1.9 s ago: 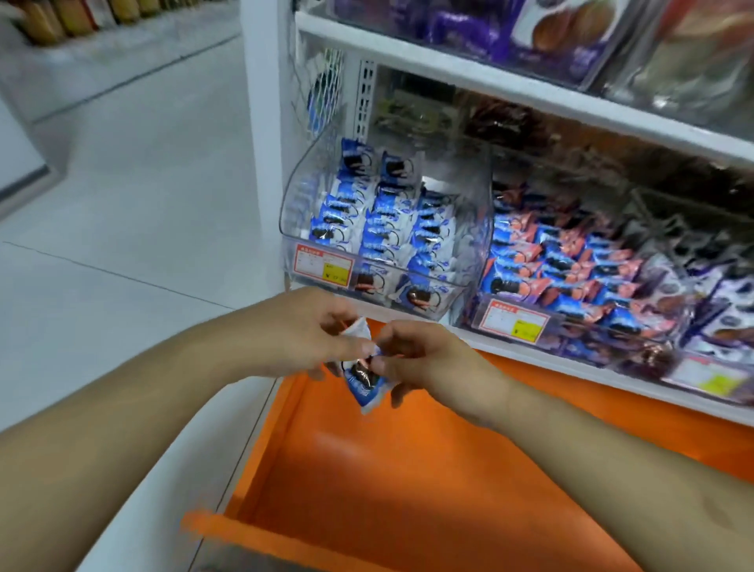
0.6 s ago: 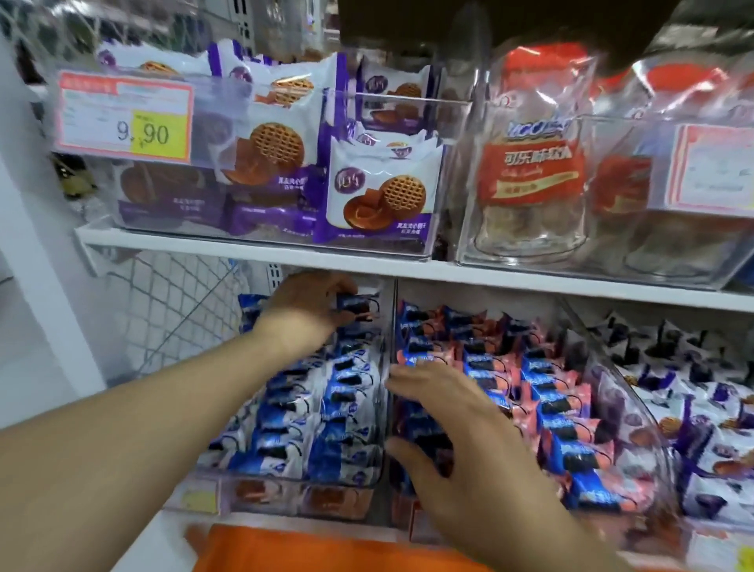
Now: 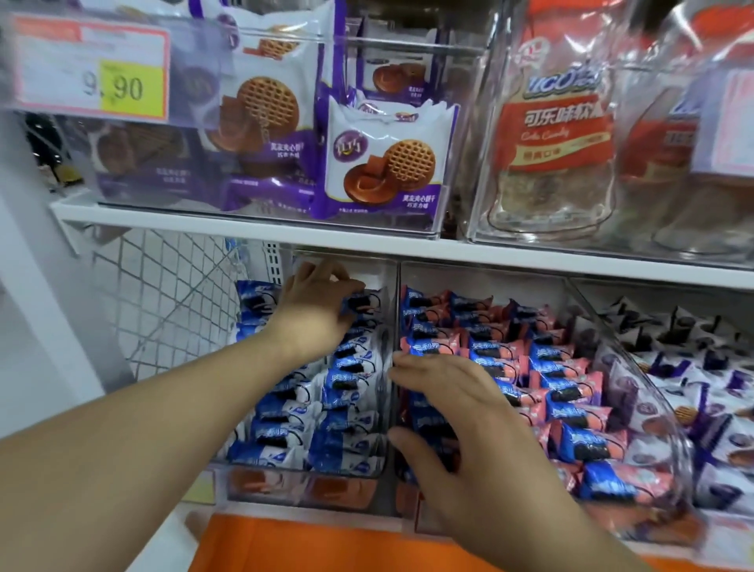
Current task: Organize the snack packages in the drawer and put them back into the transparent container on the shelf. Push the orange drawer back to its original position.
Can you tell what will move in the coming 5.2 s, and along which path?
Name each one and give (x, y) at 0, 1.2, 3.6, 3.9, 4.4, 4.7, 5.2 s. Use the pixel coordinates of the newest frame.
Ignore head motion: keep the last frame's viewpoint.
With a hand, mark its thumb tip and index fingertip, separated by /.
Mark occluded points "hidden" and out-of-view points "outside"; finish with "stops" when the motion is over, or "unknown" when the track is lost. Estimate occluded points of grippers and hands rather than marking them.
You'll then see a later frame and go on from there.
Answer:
orange drawer: (336, 547) (336, 547) outside outside outside outside (497, 571)
left hand: (356, 311)/(364, 286) (377, 389)/(369, 346) outside outside outside outside outside/(395, 559)
right hand: (392, 442)/(382, 378) (392, 437)/(385, 375) outside outside outside outside outside

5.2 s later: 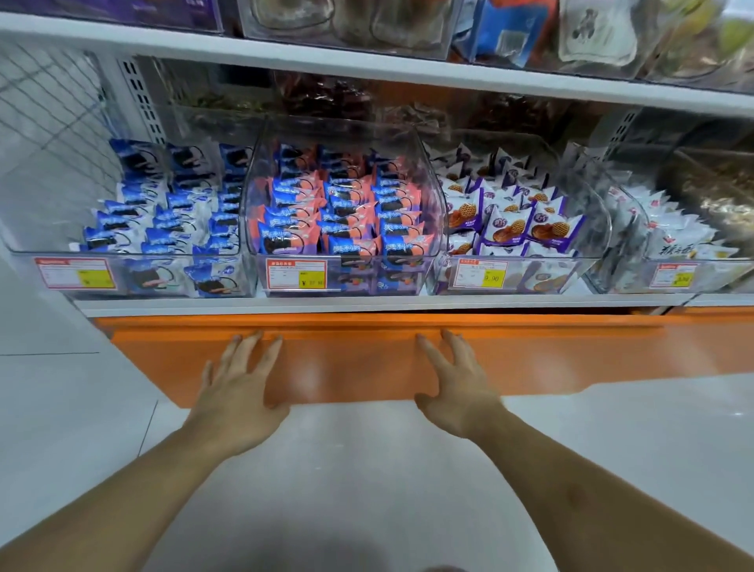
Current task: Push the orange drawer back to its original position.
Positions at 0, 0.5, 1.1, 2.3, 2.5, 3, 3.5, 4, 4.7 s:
orange drawer: (377, 360) (379, 353) (333, 358) stops
left hand: (292, 396)/(275, 329) (291, 389)/(278, 319) (315, 291)/(329, 243) (351, 270)/(344, 208) (351, 271)/(345, 217) (448, 223)/(448, 168) (491, 231)/(488, 191) (489, 226)/(486, 190) (489, 210)/(492, 168)
right hand: (417, 394)/(424, 331) (426, 389)/(422, 319) (391, 300)/(358, 256) (380, 281)/(363, 209) (402, 276)/(384, 208) (523, 237)/(511, 202) (501, 222)/(500, 202) (494, 221)/(495, 167) (502, 217)/(504, 164)

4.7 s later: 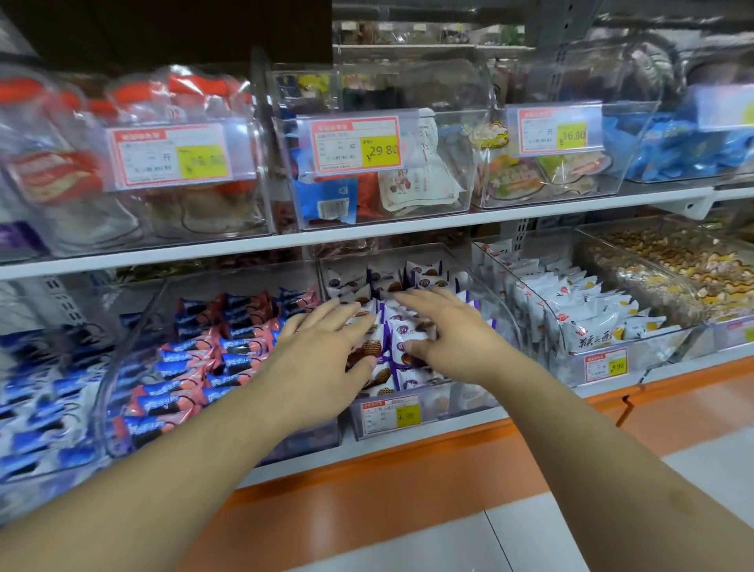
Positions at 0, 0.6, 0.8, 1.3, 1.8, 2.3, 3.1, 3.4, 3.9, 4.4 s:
left hand: (376, 348)/(376, 301) outside/(30, 402) (2, 467)/(23, 419) (33, 444)/(61, 423) (65, 450)/(94, 395) (76, 445)/(130, 393) (97, 397)/(104, 366) (98, 356)/(89, 320) (136, 366)/(137, 320) (106, 439)/(125, 386)
right hand: (405, 343)/(396, 289) (160, 420)/(135, 360) (83, 421)/(60, 366) (73, 419)/(65, 372) (76, 417)/(66, 374) (72, 420)/(60, 379) (72, 419)/(56, 384) (73, 420)/(51, 389) (78, 422)/(50, 389) (111, 398)/(108, 340)

